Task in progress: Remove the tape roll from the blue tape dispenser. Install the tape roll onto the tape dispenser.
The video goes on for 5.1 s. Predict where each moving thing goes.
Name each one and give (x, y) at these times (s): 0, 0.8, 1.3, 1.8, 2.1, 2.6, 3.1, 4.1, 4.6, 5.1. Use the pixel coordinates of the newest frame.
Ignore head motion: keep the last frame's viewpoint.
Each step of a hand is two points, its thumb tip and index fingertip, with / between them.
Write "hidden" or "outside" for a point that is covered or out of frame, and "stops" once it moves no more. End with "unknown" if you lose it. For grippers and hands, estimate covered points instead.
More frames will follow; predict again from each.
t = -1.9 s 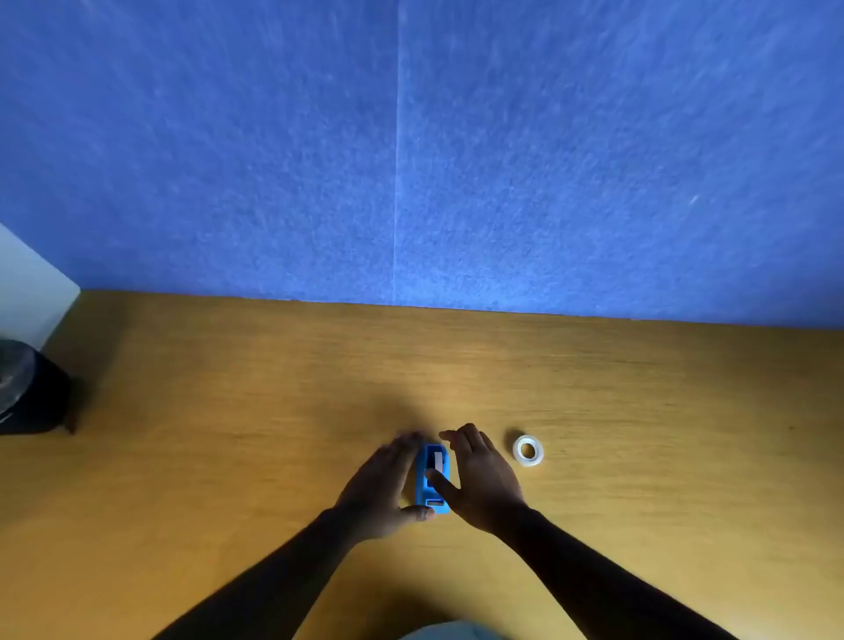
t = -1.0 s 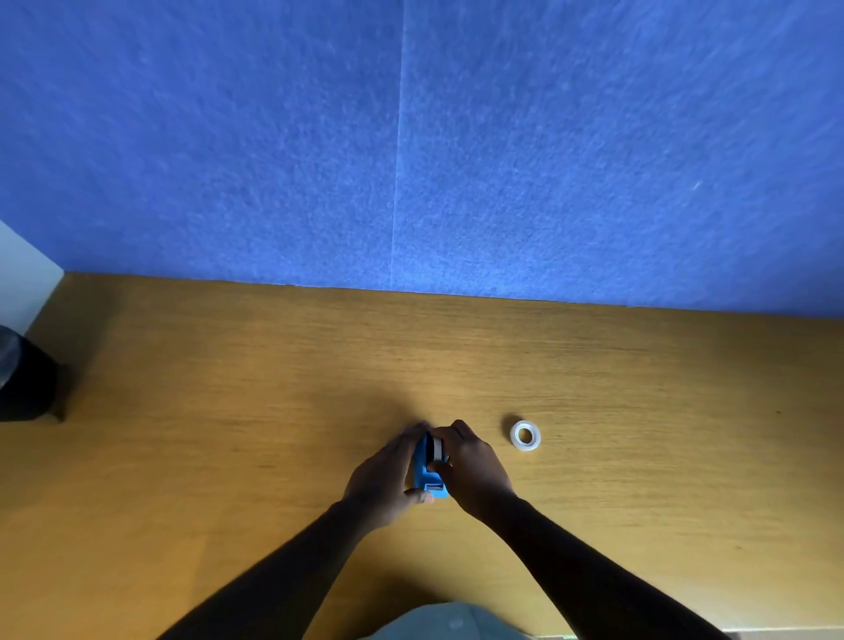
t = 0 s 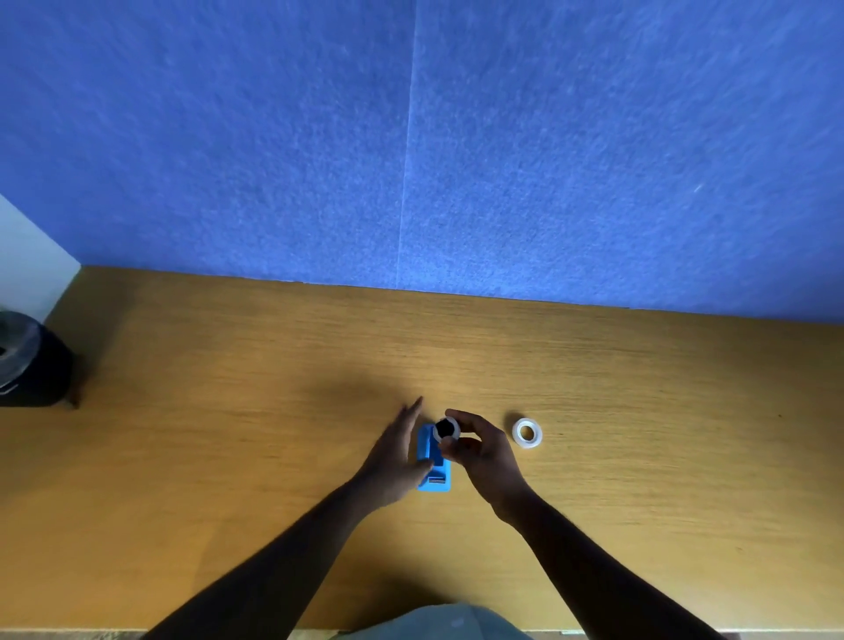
thin white tape roll: (447, 429) (463, 436) (473, 445) (462, 450) (457, 451) (459, 444) (460, 449) (493, 453) stops
small black tape spindle: (446, 429) (462, 436) (471, 445) (487, 459) (517, 468) (521, 478) (521, 478) (521, 478) (521, 478) (521, 469)
left hand: (432, 461)/(424, 397) (461, 444)/(459, 429) (476, 451)/(469, 440) (457, 456)/(463, 439) (457, 451)/(460, 440) (449, 433)/(463, 437) (462, 440)/(463, 434) (490, 459)/(497, 428) (544, 492)/(520, 457) (537, 474)/(529, 463)
right hand: (443, 443)/(447, 415) (462, 449)/(465, 427) (469, 455)/(475, 438) (487, 467)/(485, 455) (514, 479)/(518, 466) (529, 464)/(540, 444) (511, 446)/(541, 422) (517, 455)/(537, 421) (549, 450)/(538, 416) (535, 453)/(527, 415)

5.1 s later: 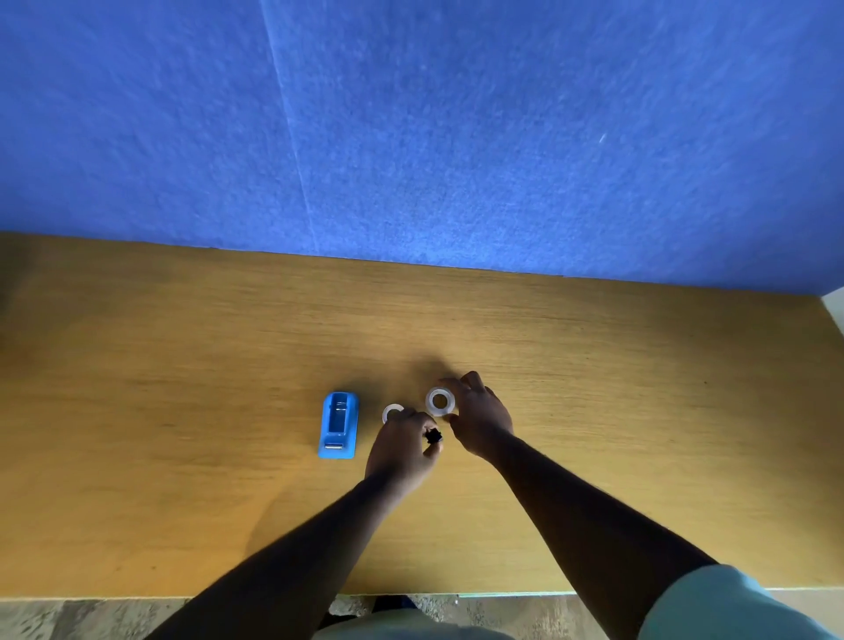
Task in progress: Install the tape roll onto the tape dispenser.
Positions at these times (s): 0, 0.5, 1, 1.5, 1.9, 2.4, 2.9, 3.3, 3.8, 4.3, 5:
thick white tape roll: (440, 401) (446, 413) (421, 411) (415, 408) (402, 400) (395, 394) (389, 396) (386, 398) (385, 396) (374, 402) (345, 410)
small black tape spindle: (433, 435) (419, 405) (409, 402) (390, 399) (389, 395) (391, 390) (387, 393) (384, 396) (384, 394) (372, 397) (356, 401)
left hand: (441, 439)/(436, 428) (421, 411)/(417, 400) (411, 408)/(411, 397) (393, 416)/(390, 391) (387, 408)/(388, 384) (387, 403)/(385, 386) (379, 399)/(384, 388) (383, 397)/(383, 389) (377, 392)/(377, 392) (382, 380)/(371, 387) (357, 390)/(346, 389)
right hand: (448, 419)/(442, 381) (446, 435)/(453, 398) (417, 435)/(422, 388) (408, 434)/(421, 383) (396, 429)/(409, 382) (387, 424)/(403, 374) (384, 425)/(398, 376) (386, 424)/(395, 375) (383, 422)/(394, 372) (401, 379)/(389, 374) (376, 399)/(361, 380)

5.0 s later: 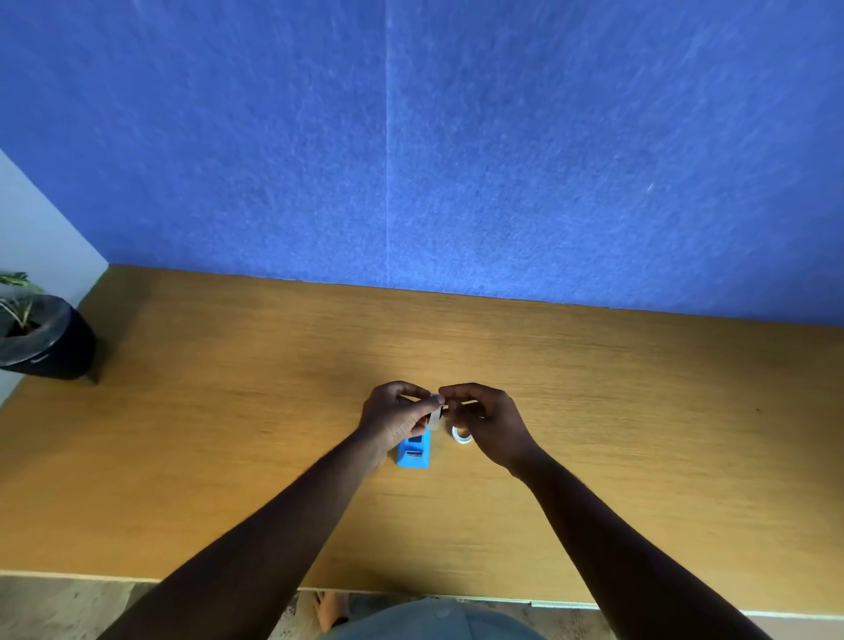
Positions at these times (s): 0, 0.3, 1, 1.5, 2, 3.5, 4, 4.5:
thick white tape roll: (435, 416) (423, 415) (417, 420) (416, 418) (414, 420) stops
left hand: (444, 399)/(431, 399) (427, 397)/(415, 405) (386, 408)/(395, 401) (399, 431)/(402, 401) (398, 430)/(404, 401) (412, 435)/(412, 395) (413, 431)/(412, 405) (411, 434)/(410, 402)
right hand: (457, 409)/(444, 391) (432, 441)/(425, 389) (412, 439)/(420, 402) (413, 433)/(417, 400) (413, 433)/(416, 400) (415, 433)/(415, 409) (417, 428)/(417, 412) (419, 412)/(416, 408)

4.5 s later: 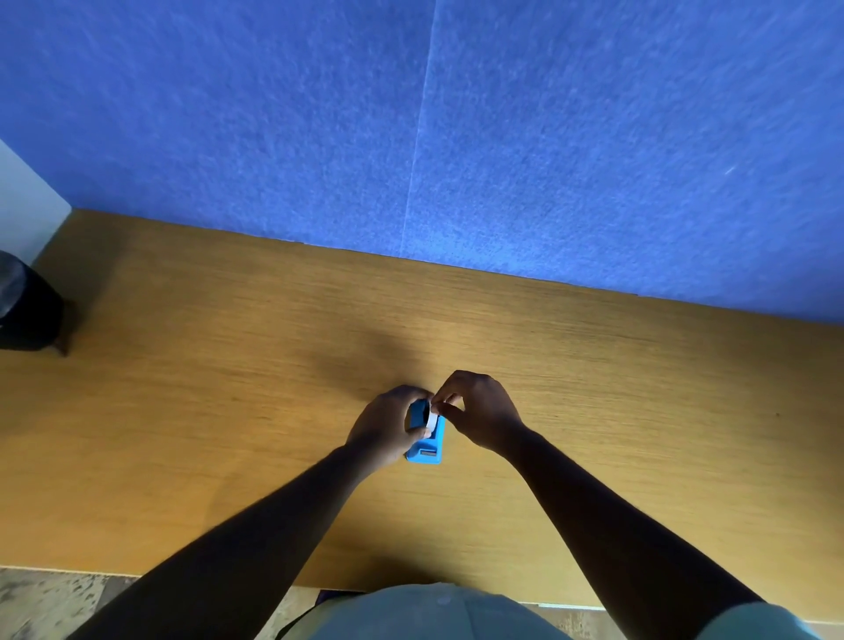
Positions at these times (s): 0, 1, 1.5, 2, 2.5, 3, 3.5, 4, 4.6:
left hand: (427, 430)/(427, 394) (429, 460)/(436, 399) (421, 465)/(429, 389) stops
right hand: (438, 407)/(434, 402) (438, 423)/(436, 421) (443, 434)/(439, 438) (445, 448)/(442, 456) (443, 456)/(440, 460) (438, 463)/(435, 465) (437, 464)/(433, 464) (442, 482)/(433, 460) (456, 467)/(450, 474)

